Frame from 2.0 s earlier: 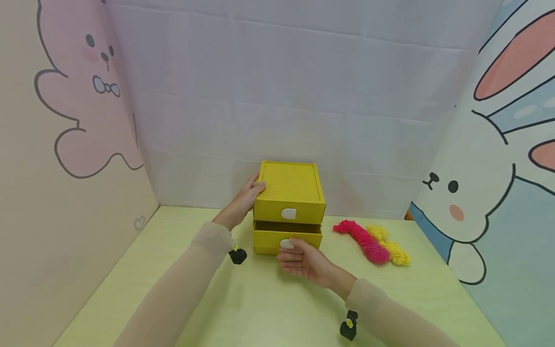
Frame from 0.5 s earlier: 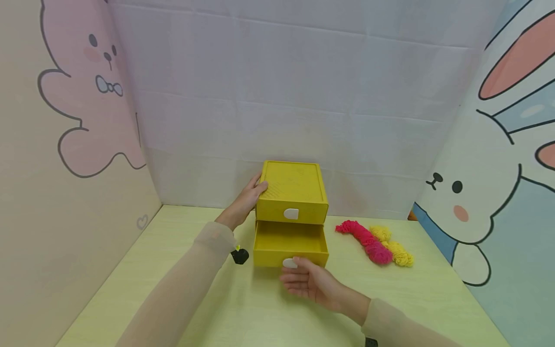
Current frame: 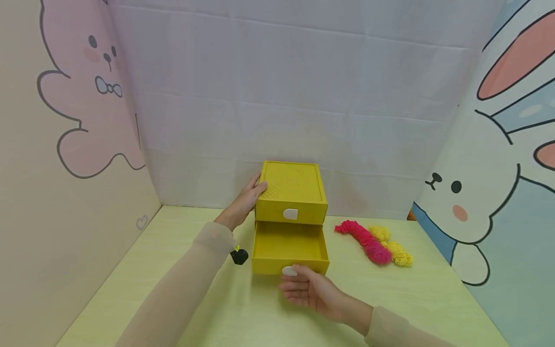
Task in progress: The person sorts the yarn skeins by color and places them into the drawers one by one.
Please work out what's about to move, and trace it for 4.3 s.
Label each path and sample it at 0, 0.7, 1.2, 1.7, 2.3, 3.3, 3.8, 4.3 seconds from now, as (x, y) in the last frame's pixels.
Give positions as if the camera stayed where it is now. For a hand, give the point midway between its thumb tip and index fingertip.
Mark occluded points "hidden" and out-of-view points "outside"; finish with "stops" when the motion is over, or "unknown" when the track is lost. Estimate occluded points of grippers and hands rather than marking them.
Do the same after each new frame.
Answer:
right hand: (284, 271) (284, 277) (286, 279) (321, 288) (352, 242) (354, 231) (345, 239) (344, 235)

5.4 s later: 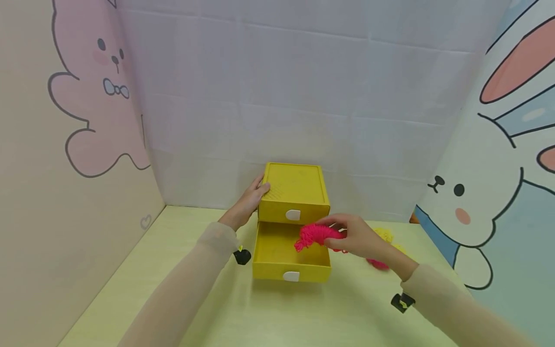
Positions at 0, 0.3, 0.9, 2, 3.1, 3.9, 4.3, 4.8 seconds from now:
long red-pink yarn skein: (319, 236) (298, 242) (279, 248) (278, 253) stops
right hand: (318, 235) (296, 242) (276, 247) (277, 246) (357, 247) (373, 253) (369, 258) (365, 264)

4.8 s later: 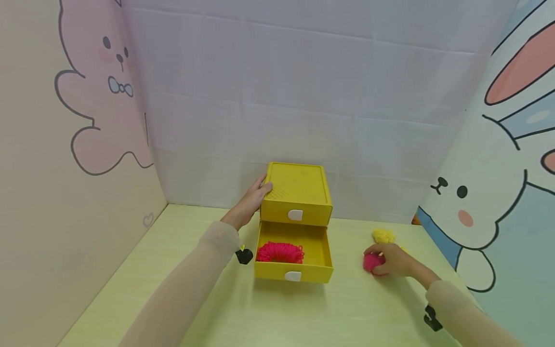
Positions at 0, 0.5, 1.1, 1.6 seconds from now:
small magenta yarn ball: (374, 263) (363, 258) (345, 245) (322, 245)
right hand: (367, 264) (355, 261) (335, 247) (315, 247)

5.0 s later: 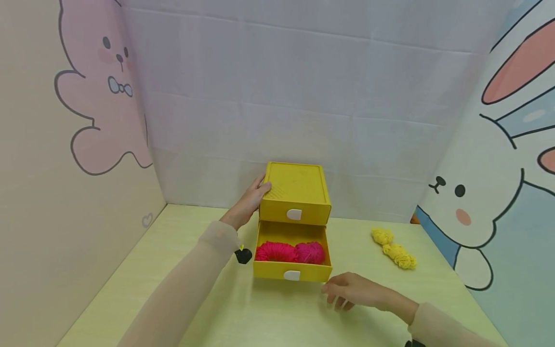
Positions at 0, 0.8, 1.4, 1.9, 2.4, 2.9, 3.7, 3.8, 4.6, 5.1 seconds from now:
yellow middle drawer with white handle: (292, 254) (292, 254) (292, 253) (292, 251) (292, 244) (292, 238) (293, 233) stops
right hand: (323, 292) (293, 281) (284, 275) (285, 270) (284, 258) (285, 249) (286, 238) (286, 238) (286, 234) (287, 233)

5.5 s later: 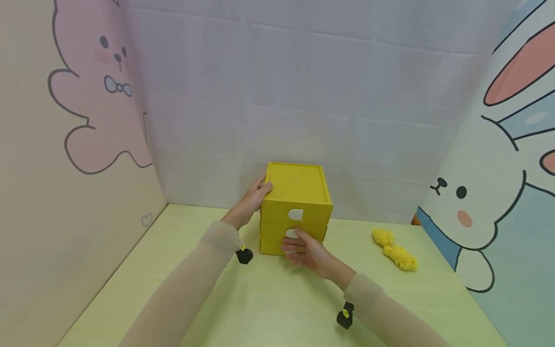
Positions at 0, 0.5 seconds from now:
right hand: (287, 236) (296, 248)

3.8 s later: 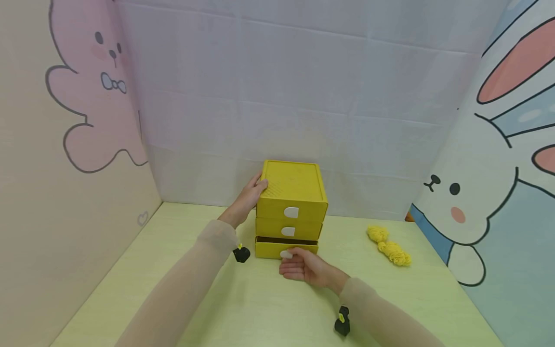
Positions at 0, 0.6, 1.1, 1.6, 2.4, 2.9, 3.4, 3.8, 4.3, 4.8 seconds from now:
yellow bottom drawer with white handle: (286, 250) (286, 255) (285, 261) (284, 265) stops
right hand: (283, 257) (282, 267) (281, 274) (279, 283) (281, 289) (280, 292) (283, 300) (310, 298) (344, 267) (361, 260)

